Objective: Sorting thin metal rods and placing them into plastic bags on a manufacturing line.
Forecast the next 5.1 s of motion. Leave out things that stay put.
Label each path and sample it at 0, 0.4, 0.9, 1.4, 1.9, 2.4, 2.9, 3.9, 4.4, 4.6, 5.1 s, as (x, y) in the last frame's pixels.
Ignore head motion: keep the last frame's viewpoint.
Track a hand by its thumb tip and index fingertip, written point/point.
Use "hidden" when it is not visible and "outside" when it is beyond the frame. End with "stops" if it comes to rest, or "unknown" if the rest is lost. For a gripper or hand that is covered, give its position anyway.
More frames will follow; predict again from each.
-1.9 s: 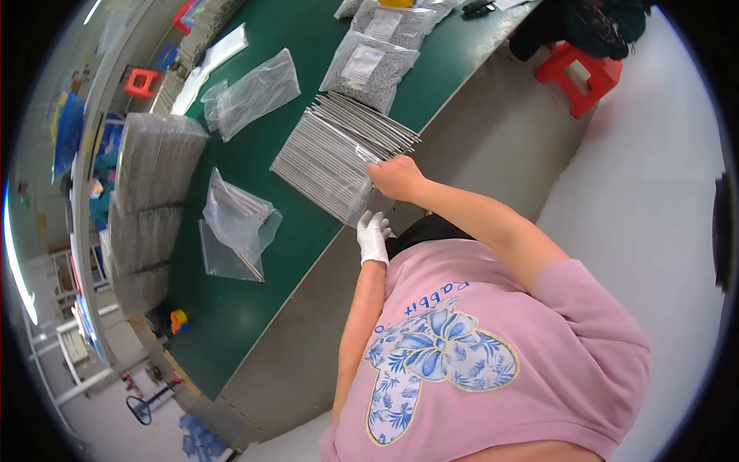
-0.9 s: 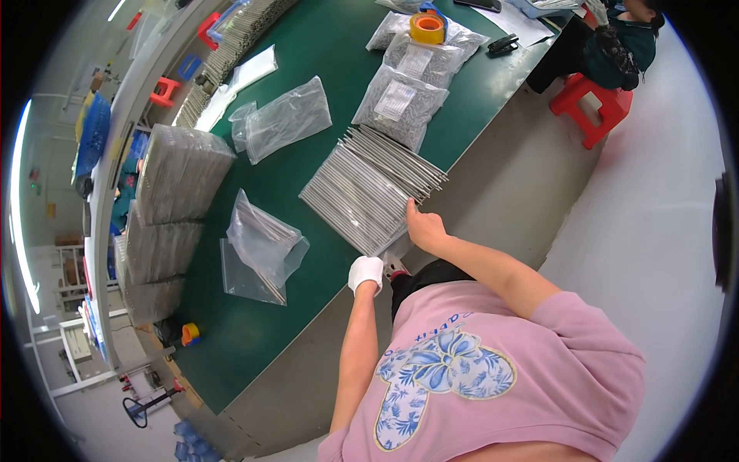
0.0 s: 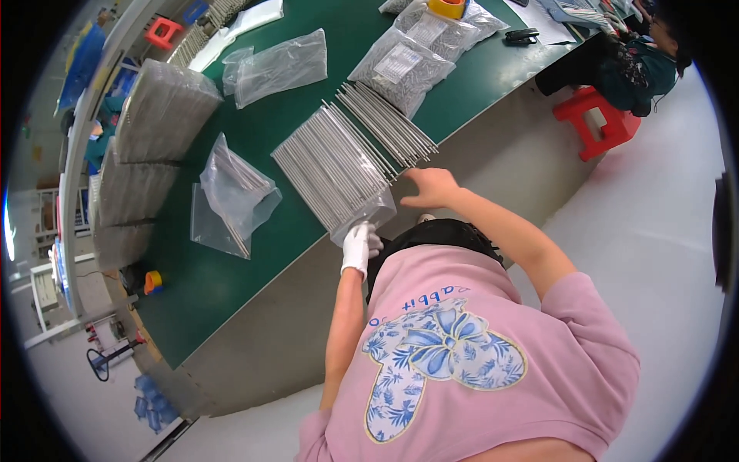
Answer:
clear plastic bag filled with a flat row of metal rods: (333, 171) (323, 168) (326, 166) (327, 163) (328, 164) (330, 168) (330, 165) (332, 172) (323, 158) stops
small bunch of thin metal rods: hidden hidden hidden hidden hidden hidden hidden (295, 271) (260, 243) (282, 223) (284, 204)
left hand: (357, 222)/(368, 233) (359, 200)/(363, 195) (362, 184)/(364, 190) (366, 177)/(367, 182) (364, 179)/(363, 188) (376, 202)/(380, 212) (362, 196)/(371, 210) (298, 307)/(300, 319) (255, 248)/(251, 257) (275, 226)/(269, 232) (273, 195)/(277, 201)
right hand: (408, 201)/(410, 177) (512, 228)/(514, 227) (513, 284)/(513, 285) (511, 259)/(510, 258) (508, 276)/(507, 275) (510, 265)/(509, 264) (514, 266)/(513, 265) (368, 215)/(361, 201) (300, 240)/(291, 219) (284, 234)/(286, 212) (310, 219)/(317, 213)

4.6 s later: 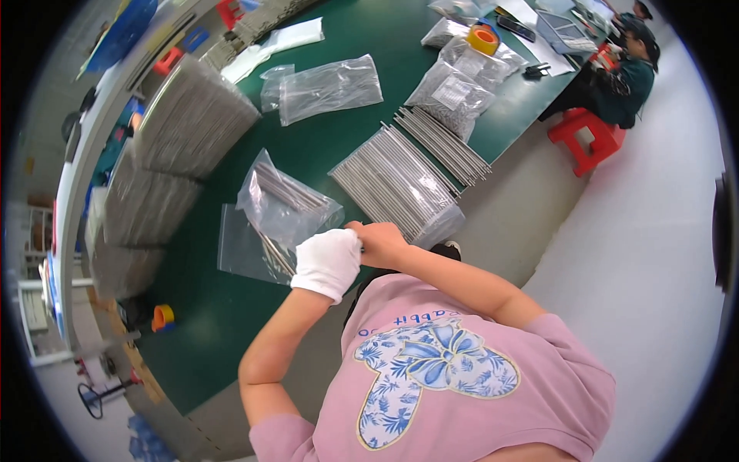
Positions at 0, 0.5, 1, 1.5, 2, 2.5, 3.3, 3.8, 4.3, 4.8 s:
small bunch of thin metal rods: (356, 240) (357, 220) (357, 222) (366, 225) (365, 223) (362, 224) (376, 241) (383, 241) stops
small metal pin: hidden hidden (379, 201) (361, 216) (359, 214) (357, 212) hidden hidden hidden hidden
left hand: (358, 242)/(347, 249) (356, 208)/(357, 215) (368, 210)/(364, 216) (376, 217)/(373, 210) (376, 214)/(373, 203) (375, 215)/(370, 205) (357, 241)/(385, 233) (375, 237)/(396, 228) (382, 236)/(402, 226) (385, 235)/(404, 223)
right hand: (352, 253)/(352, 230) (380, 237)/(384, 232) (390, 203)/(385, 201) (371, 210)/(370, 205) (362, 214)/(365, 210) (369, 204)/(367, 202) (392, 244)/(376, 251) stops

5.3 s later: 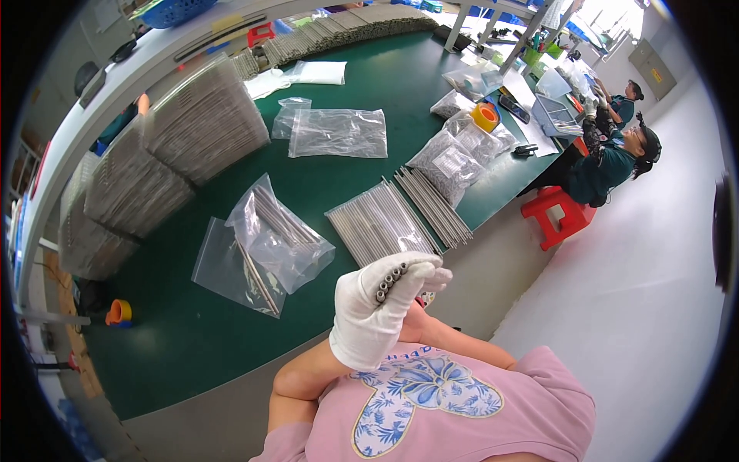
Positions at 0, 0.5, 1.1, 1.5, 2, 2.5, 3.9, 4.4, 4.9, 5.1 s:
small bunch of thin metal rods: (390, 282) (393, 285) (394, 283) (380, 276) (367, 259) hidden (371, 256) stops
left hand: (421, 270)/(430, 263) (423, 273)/(433, 266) (423, 271)/(433, 264) (403, 265)/(413, 259) (378, 253)/(377, 242) unknown
right hand: (385, 291)/(368, 293) (383, 292)/(361, 295) (376, 292)/(356, 294) (392, 271)/(383, 268) (390, 250)/(386, 246) (381, 247)/(378, 244) (379, 246)/(380, 244) (376, 246)/(377, 245) stops

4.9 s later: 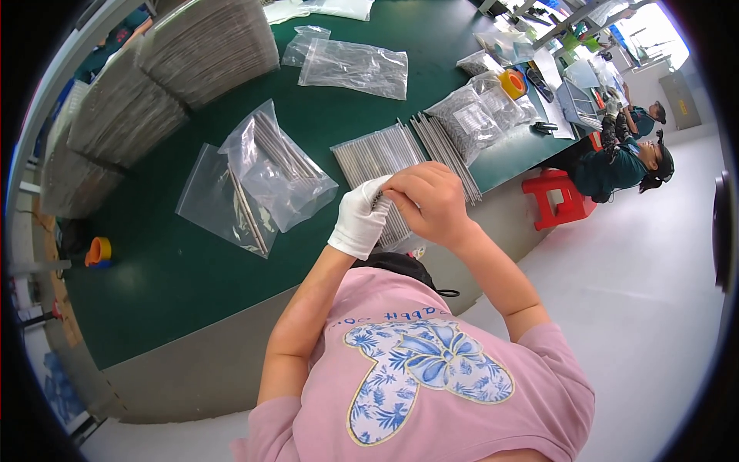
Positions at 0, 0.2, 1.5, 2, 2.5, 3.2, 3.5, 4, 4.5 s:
right hand: (393, 191)/(394, 188) (392, 193)/(392, 190) (388, 189)/(386, 189) (384, 190)/(384, 191) (390, 189)/(386, 190) (392, 195)/(390, 196) (392, 198)/(386, 197) (411, 172)/(406, 170) (391, 190)/(389, 184)

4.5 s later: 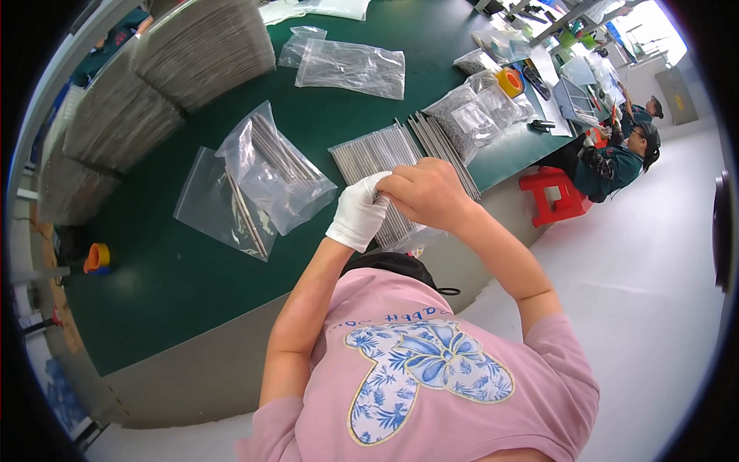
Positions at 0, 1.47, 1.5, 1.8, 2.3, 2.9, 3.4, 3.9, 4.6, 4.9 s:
small bunch of thin metal rods: (378, 194) (347, 196) (344, 195) (320, 190) (320, 205) (351, 184) (347, 188) (357, 189) stops
single thin metal rod: hidden (373, 193) (379, 189) (464, 164) (375, 178) (365, 164) stops
single thin metal rod: hidden (367, 192) (372, 189) (459, 162) (370, 180) (331, 186) stops
left hand: (388, 191)/(393, 177) (352, 190)/(356, 190) (347, 188)/(352, 188) (303, 169)/(309, 176) (304, 190)/(311, 192) (351, 179)/(355, 178) (359, 182)/(362, 177) (369, 187)/(367, 179) (373, 191)/(374, 180) (369, 193)/(372, 177)
right hand: (391, 192)/(389, 186) (385, 186)/(390, 177) (393, 184)/(398, 175) (496, 150)/(503, 145) (388, 210)/(387, 208) (393, 214)/(402, 213) (382, 181)/(382, 176) (377, 171)/(376, 168) (377, 185)/(377, 180) (376, 190)/(374, 185)

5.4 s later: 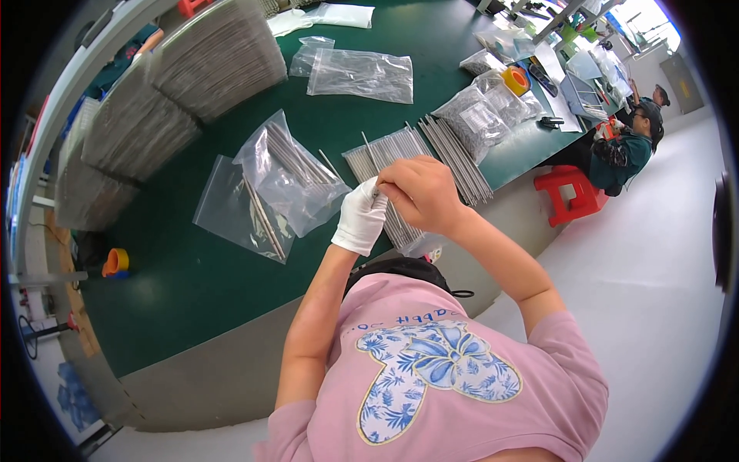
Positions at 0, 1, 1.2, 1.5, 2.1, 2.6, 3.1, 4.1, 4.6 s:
small bunch of thin metal rods: (376, 195) (469, 193) (484, 193) (452, 166) (446, 164) stops
single thin metal rod: (375, 164) (375, 164) (375, 164) (375, 164) (386, 172) (354, 196) stops
small metal pin: hidden (518, 254) (528, 272) (541, 289) (530, 248) (508, 256) (488, 267) (530, 274) (524, 282)
left hand: (384, 193)/(388, 178) (449, 156)/(435, 169) (492, 200)/(476, 199) (464, 211)/(453, 205) (407, 183)/(397, 180) (353, 197)/(346, 206) (401, 256)/(397, 266) (395, 224)/(391, 228) (394, 227)/(389, 231)
right hand: (385, 189)/(386, 184) (525, 255)/(525, 253) (534, 275)/(534, 274) (547, 290)/(545, 290) (536, 248)/(536, 249) (514, 254)/(514, 254) (496, 263)/(498, 264) (535, 271)/(535, 272) (529, 279)/(529, 281)

